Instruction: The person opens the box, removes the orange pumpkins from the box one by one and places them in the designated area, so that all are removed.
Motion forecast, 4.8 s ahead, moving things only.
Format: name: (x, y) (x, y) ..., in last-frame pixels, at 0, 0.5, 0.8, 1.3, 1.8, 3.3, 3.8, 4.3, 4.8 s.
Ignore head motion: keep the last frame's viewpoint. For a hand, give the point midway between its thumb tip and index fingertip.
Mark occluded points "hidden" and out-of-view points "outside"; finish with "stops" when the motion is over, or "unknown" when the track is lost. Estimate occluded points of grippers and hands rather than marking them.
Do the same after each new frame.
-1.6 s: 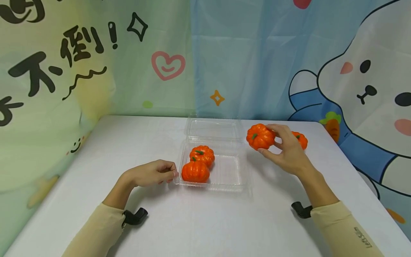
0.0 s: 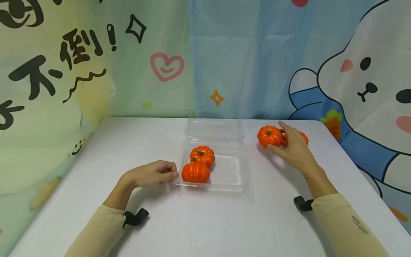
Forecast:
right hand: (276, 136) (274, 138) (274, 140) (273, 141) (272, 138) (248, 137) (237, 140) (229, 145) (221, 150)

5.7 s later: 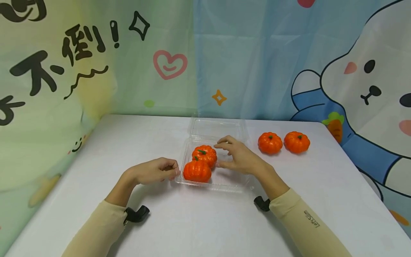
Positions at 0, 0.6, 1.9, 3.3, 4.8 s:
small orange pumpkin: (204, 156) (205, 156) (215, 156) (241, 145) (283, 145)
right hand: (220, 156) (217, 157) (223, 155) (249, 147) (290, 148)

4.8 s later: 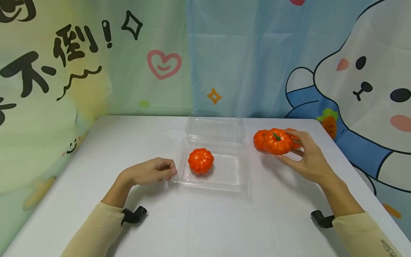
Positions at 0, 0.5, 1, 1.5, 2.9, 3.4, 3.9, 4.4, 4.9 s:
small orange pumpkin: (277, 142) (285, 145) (292, 151) (293, 155) (301, 159) stops
right hand: (284, 145) (292, 149) (299, 154) (300, 157) (301, 153) (292, 148) (274, 145) (258, 144) (242, 146)

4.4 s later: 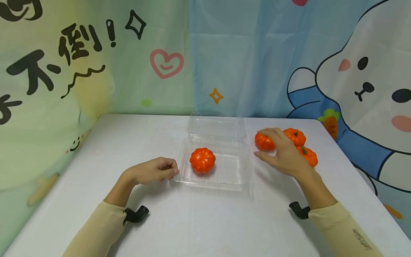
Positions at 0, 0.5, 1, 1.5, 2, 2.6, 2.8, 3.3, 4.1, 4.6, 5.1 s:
small orange pumpkin: (202, 161) (202, 161) (202, 161) (202, 161) (202, 161) (200, 161) (201, 162) (202, 161) (206, 161) (212, 160) (214, 157)
right hand: (260, 143) (244, 145) (228, 146) (215, 150) (208, 157) (206, 163) (206, 166) (205, 164) (205, 158) (213, 160) (213, 159)

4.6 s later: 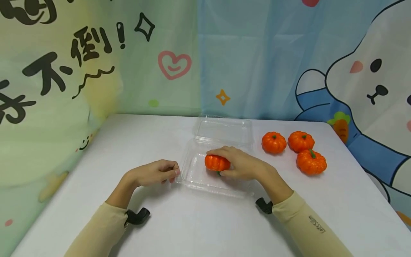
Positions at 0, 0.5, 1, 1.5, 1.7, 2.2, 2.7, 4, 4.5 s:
small orange pumpkin: (218, 162) (220, 159) (222, 158) (229, 153) (233, 152) (246, 151) (258, 148) (278, 159) (281, 160)
right hand: (220, 162) (219, 161) (223, 159) (233, 154) (238, 153) (253, 153) (267, 149) (284, 157) (286, 158)

